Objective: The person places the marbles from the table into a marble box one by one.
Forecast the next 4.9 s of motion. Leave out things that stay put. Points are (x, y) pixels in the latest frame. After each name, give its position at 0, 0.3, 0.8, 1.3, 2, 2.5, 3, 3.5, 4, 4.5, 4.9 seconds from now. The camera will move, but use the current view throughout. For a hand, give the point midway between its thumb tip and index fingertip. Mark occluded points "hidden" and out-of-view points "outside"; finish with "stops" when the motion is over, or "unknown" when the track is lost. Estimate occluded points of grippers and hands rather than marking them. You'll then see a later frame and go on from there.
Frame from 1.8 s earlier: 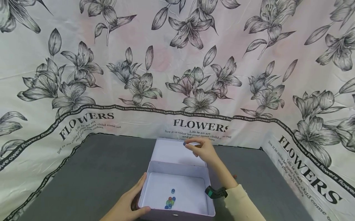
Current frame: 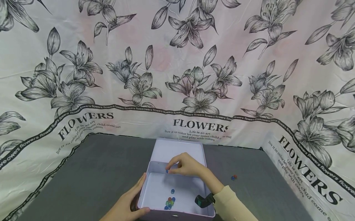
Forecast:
blue glass marble: (168, 171) (168, 172) (169, 188) stops
red glass marble: (235, 177) (235, 177) (235, 177) (235, 177) (235, 177) (235, 177) (236, 177) (235, 177) (235, 173) (234, 163) (226, 154)
right hand: (170, 171) (171, 171) (172, 169) (191, 158) (230, 161) (237, 172) (236, 175) (237, 176) (237, 171) (236, 162) (228, 153)

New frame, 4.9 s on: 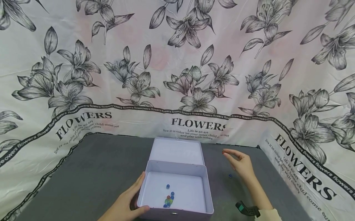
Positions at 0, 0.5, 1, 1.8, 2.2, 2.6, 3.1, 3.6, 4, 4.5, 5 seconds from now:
red glass marble: (224, 152) (210, 145) (194, 141) (174, 146) (168, 153) (165, 164) (166, 170) (169, 183) stops
right hand: (226, 151) (212, 144) (197, 141) (178, 145) (172, 153) (168, 163) (169, 169) (169, 168) (176, 159) (200, 153) (223, 159)

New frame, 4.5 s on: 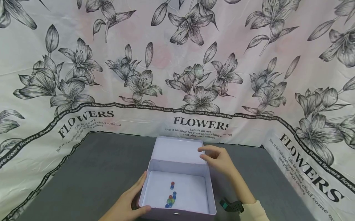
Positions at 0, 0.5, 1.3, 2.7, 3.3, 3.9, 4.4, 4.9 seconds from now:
blue glass marble: (233, 176) (233, 176) (233, 176) (233, 172) (235, 158) (225, 150) (206, 146) (189, 145)
right hand: (202, 153) (226, 159) (237, 170) (235, 171) (238, 158) (228, 149) (209, 145) (193, 144)

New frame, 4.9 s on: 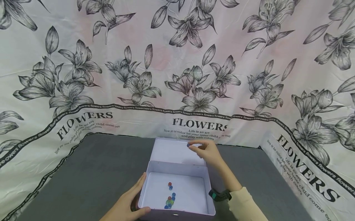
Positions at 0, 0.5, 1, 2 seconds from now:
blue glass marble: (188, 145) (179, 146) (172, 156) (169, 171)
right hand: (192, 145) (182, 146) (175, 155) (172, 171)

